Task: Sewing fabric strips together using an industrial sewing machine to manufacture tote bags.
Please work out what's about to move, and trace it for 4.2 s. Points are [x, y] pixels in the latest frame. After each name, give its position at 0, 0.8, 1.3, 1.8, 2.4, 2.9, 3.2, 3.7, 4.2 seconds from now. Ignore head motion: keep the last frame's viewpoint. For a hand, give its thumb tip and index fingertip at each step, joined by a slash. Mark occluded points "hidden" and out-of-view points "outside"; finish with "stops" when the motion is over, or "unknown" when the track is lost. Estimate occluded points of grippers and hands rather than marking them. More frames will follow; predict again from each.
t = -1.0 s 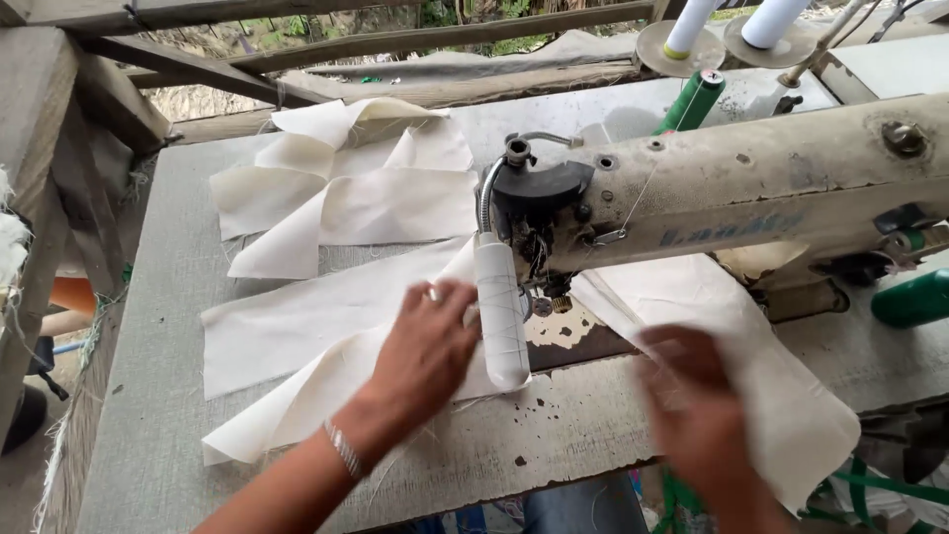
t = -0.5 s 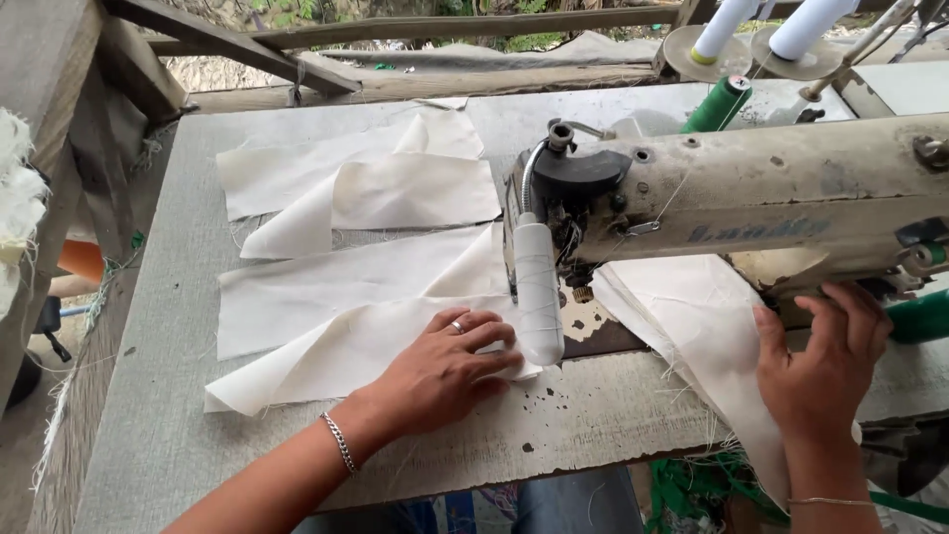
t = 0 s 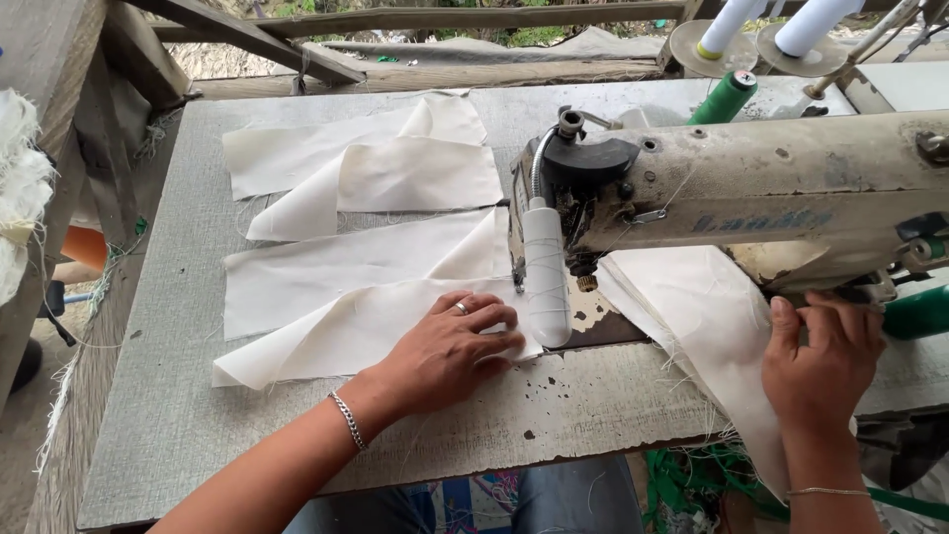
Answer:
white fabric strips with a curled corner: [371, 309] [367, 304] [366, 299] [370, 294] [373, 286] [371, 248] [367, 240] [362, 246] [376, 235]
folded white fabric strips: [363, 160] [363, 160] [363, 160] [363, 160] [359, 158] [358, 135] stops
left hand: [508, 364]/[515, 352] [505, 351]/[511, 341] [489, 358]/[511, 349] [499, 372]/[519, 348] [500, 363]/[519, 339] [493, 317]/[510, 291] [494, 316]/[509, 289] [496, 316]/[510, 290] [427, 231]/[430, 209]
right hand: [781, 298]/[799, 321] [538, 376]/[537, 344] [532, 377]/[535, 341] [539, 375]/[530, 352] [731, 320]/[797, 279] [740, 312]/[790, 294] [751, 311]/[782, 324] [767, 308]/[791, 320] [765, 311]/[794, 317]

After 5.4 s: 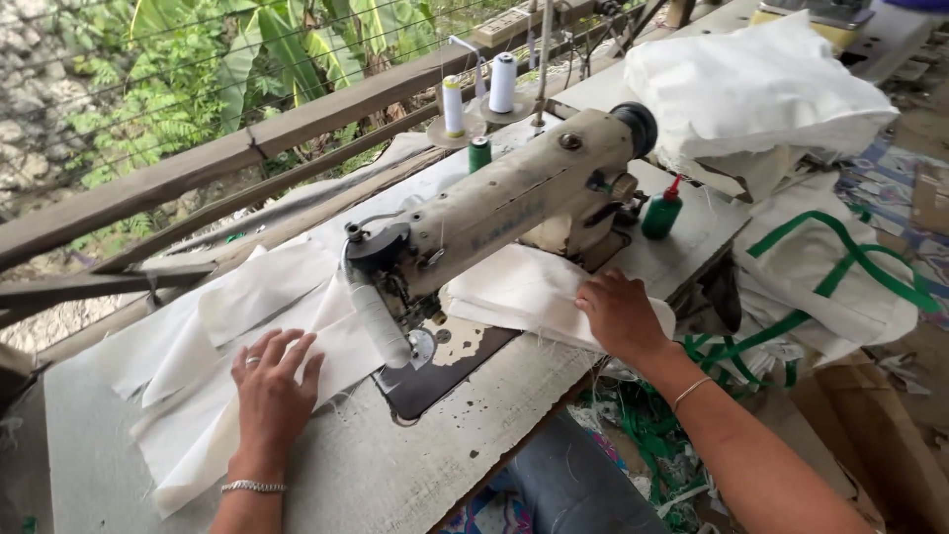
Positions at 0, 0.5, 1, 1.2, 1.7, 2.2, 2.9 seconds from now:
white fabric strips with a curled corner: [267, 378] [335, 371] [335, 371] [335, 371] [299, 394] [276, 380] [276, 380]
flat white fabric strip: [541, 292] [509, 368] [477, 406] [402, 469] [349, 498] [328, 473] [308, 459]
left hand: [319, 360]/[314, 339] [494, 490]/[501, 479] outside/[398, 524] outside/[294, 489] [247, 442]/[263, 435] [401, 433]/[400, 397] [374, 421]/[377, 390]
right hand: [583, 302]/[594, 314] [499, 374]/[514, 386] [488, 410]/[475, 394] [458, 450]/[452, 418] [438, 460]/[429, 413] [439, 416]/[432, 388] [425, 403]/[420, 370]

